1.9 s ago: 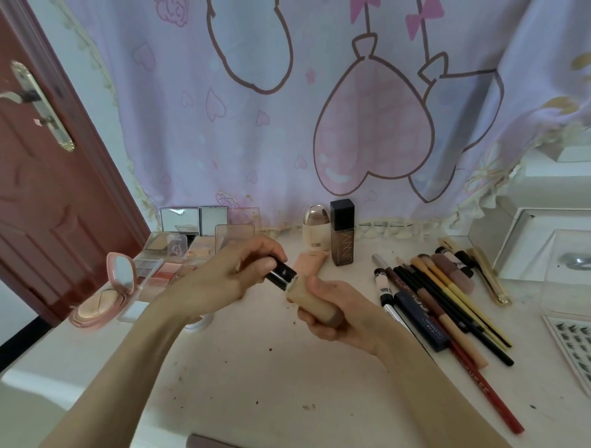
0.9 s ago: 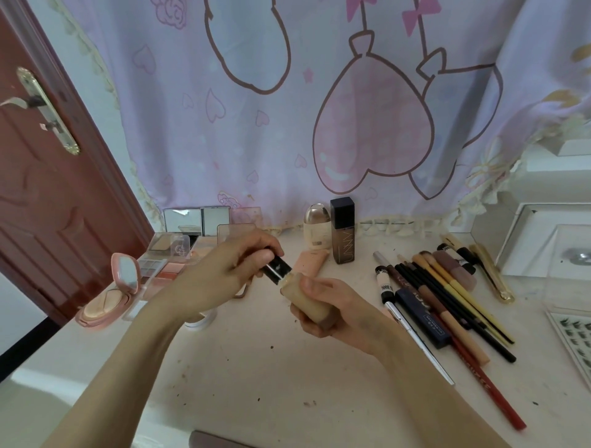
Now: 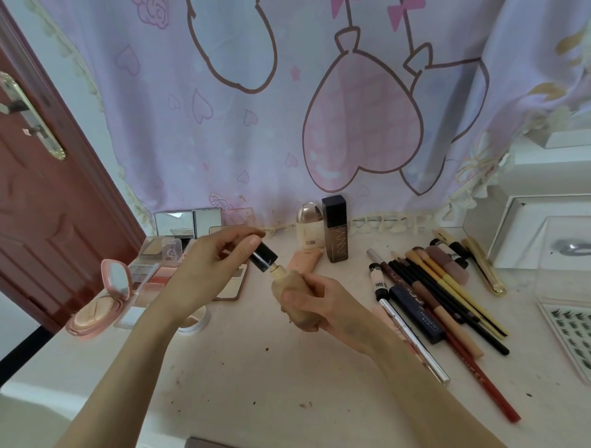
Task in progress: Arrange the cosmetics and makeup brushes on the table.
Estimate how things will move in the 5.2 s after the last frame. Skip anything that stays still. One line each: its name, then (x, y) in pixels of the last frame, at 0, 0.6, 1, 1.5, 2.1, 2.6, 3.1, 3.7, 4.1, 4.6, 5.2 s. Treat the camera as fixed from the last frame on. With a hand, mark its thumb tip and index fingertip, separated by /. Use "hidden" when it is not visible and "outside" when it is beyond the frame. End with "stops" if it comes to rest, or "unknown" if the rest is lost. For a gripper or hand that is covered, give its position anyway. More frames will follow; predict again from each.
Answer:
beige foundation bottle with round black cap: (287, 289) (281, 289) (290, 260) (267, 224) (271, 218) stops
brown NARS foundation bottle: (336, 239) (336, 239) (336, 239) (336, 239) (336, 239) (336, 239) (337, 237) (315, 287) (315, 326) (319, 324) (322, 311)
square black cap: (334, 209) (334, 209) (334, 209) (334, 209) (334, 209) (334, 209) (335, 209) (292, 250) (291, 286) (299, 282) (290, 267)
left hand: (255, 238)/(268, 234) (253, 235)/(260, 220) (266, 327)/(269, 302) (272, 318)/(272, 282) (271, 317)/(271, 282) (272, 318)/(272, 286) (273, 317)/(273, 286) (264, 281)/(257, 256) (293, 258)/(285, 258) (302, 252)/(293, 260) (283, 240)/(291, 241)
right hand: (281, 297)/(274, 287) (278, 300)/(273, 281) (288, 274)/(289, 249) (262, 230)/(271, 220) (271, 229)/(282, 214) (281, 253)/(282, 251) (319, 236)/(345, 228) (293, 288)/(298, 280) (288, 300)/(292, 308) (292, 285)/(289, 293) (292, 294)/(296, 295)

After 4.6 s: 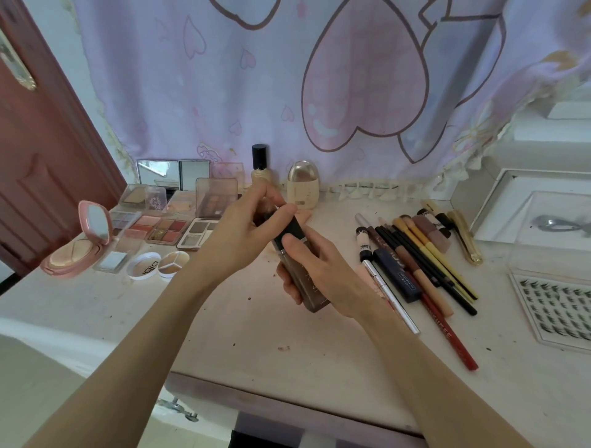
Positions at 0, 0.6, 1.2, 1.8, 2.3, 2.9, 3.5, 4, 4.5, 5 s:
brown NARS foundation bottle: (304, 274) (308, 264) (356, 226) (364, 221) (308, 188) (288, 181) (286, 175) stops
square black cap: (287, 231) (279, 218) (283, 185) (319, 190) (251, 182) (264, 198) (278, 200) stops
cream oval bottle: (303, 191) (303, 191) (303, 191) (303, 191) (303, 191) (303, 191) (303, 191) (332, 184) (345, 203) (357, 215)
shiny rose-gold domed cap: (303, 171) (303, 171) (303, 171) (303, 171) (303, 171) (303, 171) (303, 171) (335, 166) (330, 176) (326, 200)
left hand: (293, 203)/(283, 210) (274, 192)/(282, 194) (269, 175)/(276, 176) (305, 175)/(311, 183) (250, 181)/(243, 176) (271, 196)/(256, 195) (290, 206)/(268, 200) (286, 192)/(278, 183) (303, 183)/(311, 161) (330, 197)/(332, 187)
right hand: (280, 235)/(276, 245) (279, 246)/(283, 247) (346, 199)/(338, 206) (358, 194)/(352, 198) (296, 172)/(302, 165) (283, 175)/(285, 164) (326, 183)/(325, 185) (313, 183)/(334, 179) (331, 189)/(325, 199) (350, 194)/(338, 215)

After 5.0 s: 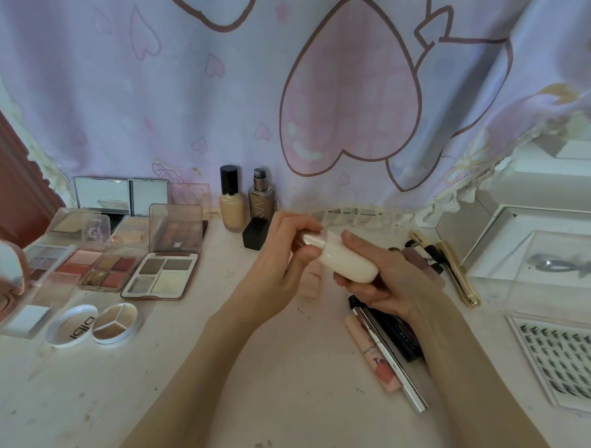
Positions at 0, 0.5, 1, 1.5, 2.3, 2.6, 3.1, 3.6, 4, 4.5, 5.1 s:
cream oval bottle: (349, 260) (355, 252) (351, 251) (343, 257) (327, 206) (297, 211) (292, 210) stops
shiny rose-gold domed cap: (312, 239) (317, 239) (317, 236) (305, 241) (241, 225) (233, 218) (242, 221) (259, 236) (264, 240) stops
peach squeeze tube: (312, 276) (312, 276) (312, 276) (312, 276) (312, 276) (312, 276) (312, 276) (312, 276) (312, 276) (305, 267) (300, 239)
small pale peach cap: (309, 289) (309, 289) (309, 289) (309, 289) (309, 289) (309, 289) (309, 289) (309, 289) (309, 289) (299, 287) (269, 241)
left hand: (319, 240)/(320, 226) (317, 242)/(325, 225) (316, 249)/(326, 221) (309, 248)/(314, 227) (237, 205)/(248, 229) (242, 216)/(240, 215) (260, 224)/(258, 222) (243, 226)/(245, 215) (246, 227)/(250, 217) (262, 234)/(269, 230) (276, 225)/(274, 210)
right hand: (342, 236)/(325, 255) (354, 221)/(333, 242) (354, 221)/(333, 248) (344, 228)/(330, 255) (317, 214)/(330, 197) (292, 218)/(300, 199) (307, 206)/(306, 201) (286, 233)/(283, 236) (293, 232)/(294, 233) (317, 264)/(284, 246) (308, 256)/(300, 227)

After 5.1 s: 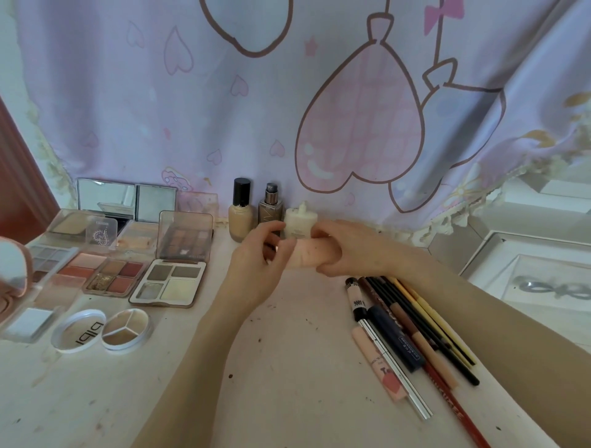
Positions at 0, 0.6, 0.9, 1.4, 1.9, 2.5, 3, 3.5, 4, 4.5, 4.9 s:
peach squeeze tube: (314, 252) (314, 247) (327, 246) (320, 251) (293, 276) (278, 276) (274, 273) (290, 280) stops
small pale peach cap: (285, 253) (282, 238) (294, 239) (287, 243) (238, 266) (232, 271) (229, 268) stops
slim pink lipstick: (390, 380) (390, 380) (390, 380) (390, 380) (390, 380) (390, 380) (390, 380) (390, 380) (392, 381) (408, 364) (356, 365)
slim pink lipstick cap: (363, 341) (363, 341) (363, 341) (363, 341) (363, 341) (363, 341) (363, 341) (363, 341) (369, 353) (364, 349) (330, 339)
left hand: (290, 238)/(287, 224) (283, 222)/(275, 250) (291, 247)/(299, 221) (287, 250)/(295, 228) (239, 267)/(246, 255) (234, 267)/(237, 256) (223, 267)/(235, 251) (305, 263)/(317, 242) (356, 360)/(375, 341) (367, 350)/(378, 342) (340, 338)/(357, 340)
right hand: (316, 269)/(309, 241) (293, 263)/(300, 245) (310, 252)/(308, 253) (305, 263)/(302, 250) (280, 289)/(294, 278) (276, 277)/(273, 258) (272, 273)/(267, 255) (381, 283)/(371, 274) (375, 394)/(391, 372) (396, 358)/(397, 351) (336, 356)/(334, 371)

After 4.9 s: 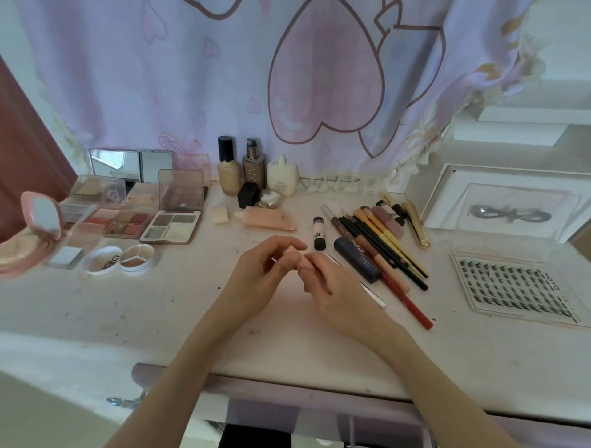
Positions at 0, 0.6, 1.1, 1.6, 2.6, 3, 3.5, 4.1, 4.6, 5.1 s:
slim pink lipstick: (304, 263) (234, 245) (247, 220) (233, 217) stops
slim pink lipstick cap: (290, 252) (216, 232) (209, 230) (220, 228) stops
navy lipstick with purple collar: (346, 249) (346, 249) (346, 249) (346, 249) (346, 249) (346, 249) (343, 239) (268, 242) (264, 241) (257, 231)
navy lipstick cap: (368, 271) (368, 271) (368, 271) (368, 271) (368, 271) (349, 268) (323, 265) (291, 261) (299, 261) (285, 237)
left hand: (298, 251)/(307, 248) (225, 224)/(232, 227) (213, 226)/(198, 233) (221, 228)/(212, 230) (226, 237)/(231, 224) (301, 262)/(304, 240) (302, 263)/(305, 235) (271, 237)/(276, 230) (250, 229)/(259, 226) (251, 241)/(241, 243)
right hand: (294, 264)/(293, 274) (223, 245)/(225, 255) (238, 221)/(237, 211) (232, 228)/(230, 221) (267, 232)/(264, 218) (349, 246)/(352, 240) (348, 243)/(357, 239) (269, 253)/(275, 258) (277, 258)/(277, 243) (270, 242)/(273, 236)

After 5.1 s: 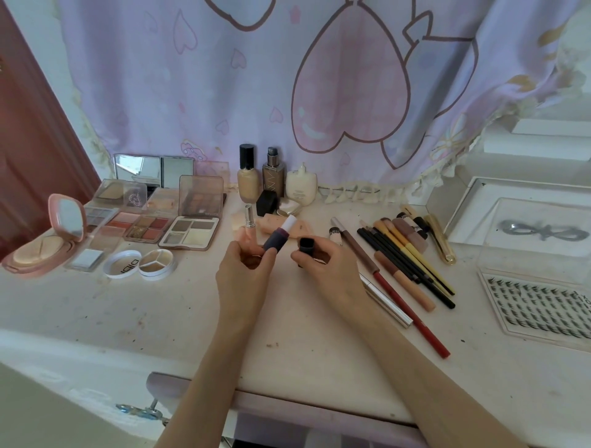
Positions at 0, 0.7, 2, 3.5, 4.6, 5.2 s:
navy lipstick cap: (307, 247) (299, 244) stops
small pale pink tube with black ends: (335, 237) (335, 237) (335, 237) (304, 267) (296, 263) (292, 266)
left hand: (271, 250)/(261, 252) (273, 250)/(272, 242) (277, 239)/(277, 237) (296, 265)/(291, 245) (292, 261)/(290, 254) (294, 272)/(281, 266)
right hand: (291, 252)/(294, 245) (290, 233)/(295, 244) (298, 249)/(296, 240) (314, 247)/(305, 267) (310, 245)/(310, 264) (310, 257)/(302, 248)

